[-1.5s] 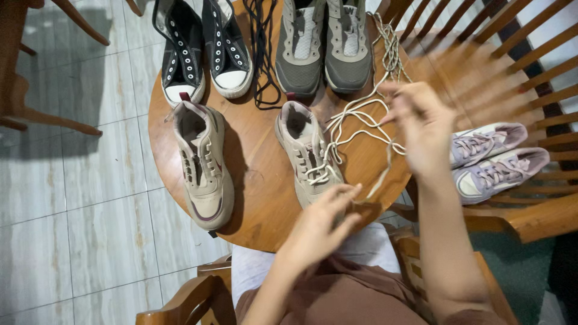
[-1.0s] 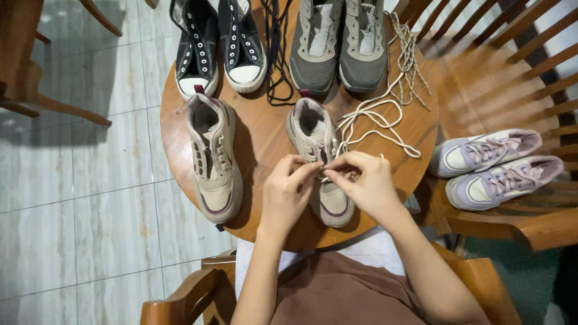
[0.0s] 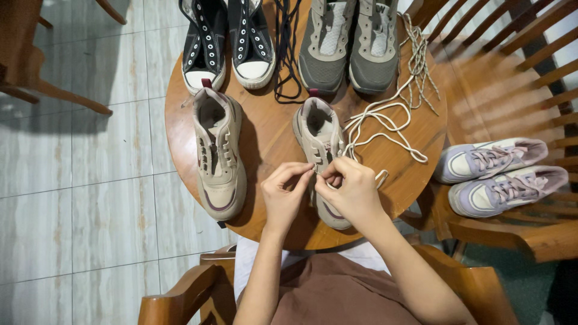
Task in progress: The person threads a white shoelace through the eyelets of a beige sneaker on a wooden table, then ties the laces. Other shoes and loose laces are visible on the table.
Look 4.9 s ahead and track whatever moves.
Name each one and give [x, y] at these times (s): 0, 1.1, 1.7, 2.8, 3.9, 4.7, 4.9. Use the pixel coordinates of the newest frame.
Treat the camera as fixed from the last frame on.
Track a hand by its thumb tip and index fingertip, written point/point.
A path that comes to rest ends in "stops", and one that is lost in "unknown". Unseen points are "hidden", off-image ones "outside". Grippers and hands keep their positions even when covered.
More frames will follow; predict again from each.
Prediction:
left hand: [310, 172]/[311, 164] [311, 171]/[312, 165] [314, 169]/[313, 166] [270, 141]/[273, 140] [317, 163]/[303, 164] [238, 128]/[239, 124] [275, 139]/[264, 136]
right hand: [319, 177]/[328, 177] [320, 175]/[330, 179] [320, 175]/[328, 177] [328, 189]/[352, 152] [335, 193]/[350, 152] [334, 194]/[349, 153] [336, 192]/[354, 151]

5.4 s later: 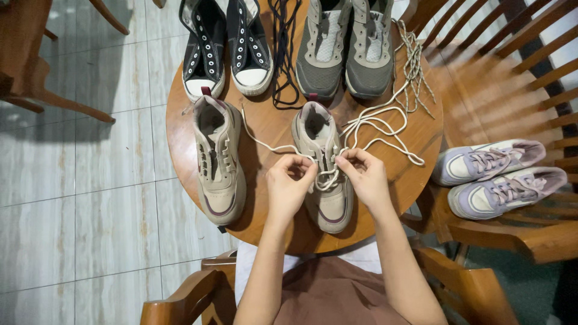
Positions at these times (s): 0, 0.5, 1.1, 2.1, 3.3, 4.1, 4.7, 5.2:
left hand: [315, 165]/[309, 166] [296, 151]/[292, 152] [307, 158]/[304, 158] [306, 162]/[301, 162] [355, 202]/[360, 186] [329, 207]/[334, 200] [310, 171]/[310, 159] [313, 169]/[310, 170]
right hand: [339, 159]/[339, 160] [343, 157]/[346, 155] [343, 154]/[345, 153] [347, 151]/[348, 147] [421, 139]/[403, 138] [506, 147]/[501, 137] [326, 169]/[329, 163] [320, 175]/[328, 168]

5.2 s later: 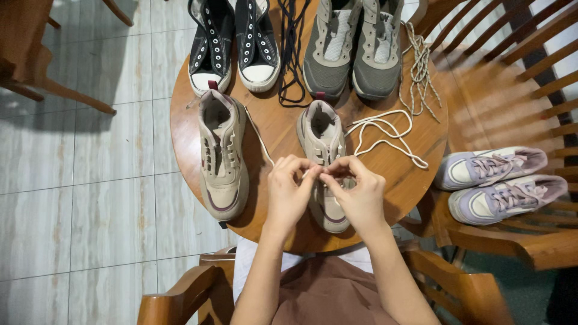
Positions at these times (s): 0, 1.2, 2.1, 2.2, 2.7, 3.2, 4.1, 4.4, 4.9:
left hand: [318, 169]/[314, 169] [312, 169]/[311, 161] stops

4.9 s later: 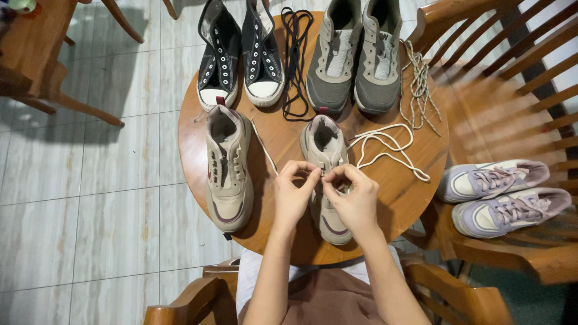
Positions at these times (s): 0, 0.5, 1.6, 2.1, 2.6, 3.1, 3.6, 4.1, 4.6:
white shoelace: [322, 176] [319, 179] [323, 178] [334, 183] [328, 181] [320, 175] [320, 173] [328, 176] [327, 176]
left hand: [318, 171]/[314, 170] [313, 167]/[311, 167] [220, 153]/[220, 151] [317, 171]/[314, 160] [305, 161]/[304, 160] [259, 150]/[261, 149] [279, 155]/[272, 148] [320, 163]/[315, 163] [310, 170]/[311, 178]
right hand: [325, 180]/[329, 177] [323, 178]/[328, 174] [336, 205]/[352, 163] stops

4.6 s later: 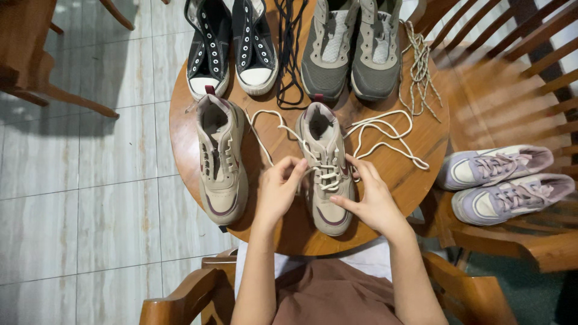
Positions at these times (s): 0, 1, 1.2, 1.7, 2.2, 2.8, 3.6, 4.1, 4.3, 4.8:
white shoelace: [321, 169] [315, 173] [313, 174] [309, 198] [298, 190] [331, 189] [339, 182] [335, 182] stops
left hand: [304, 162]/[305, 171] [290, 180]/[293, 173] [307, 178]/[301, 177] [256, 217]/[317, 219] [233, 208]/[308, 221] [327, 200]/[328, 224] [323, 168]/[323, 160] [330, 154]/[323, 143] [333, 153]/[325, 147] [332, 153]/[329, 148]
right hand: [331, 201]/[346, 156] [325, 192]/[327, 167] [324, 190]/[323, 173] [314, 206]/[311, 179] [323, 208]/[304, 188] [376, 173]/[369, 166] [352, 170]/[351, 167] [340, 170]/[344, 172] [340, 169]/[344, 171] [345, 166]/[348, 168]

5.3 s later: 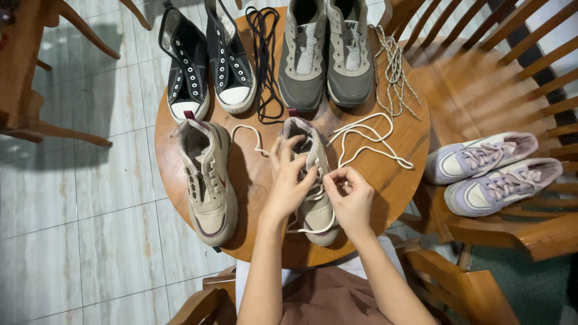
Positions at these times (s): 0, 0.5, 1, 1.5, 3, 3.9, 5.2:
left hand: [316, 172]/[314, 162] [316, 172]/[314, 161] [316, 172]/[313, 162] [316, 172]/[313, 160] [317, 171]/[313, 162] [317, 172]/[313, 162] [307, 164]/[308, 165]
right hand: [327, 177]/[330, 178] [325, 176]/[330, 180] [324, 174]/[325, 177] [323, 178]/[326, 175] [326, 178]/[340, 180] [327, 178]/[343, 183] [315, 169]/[322, 166]

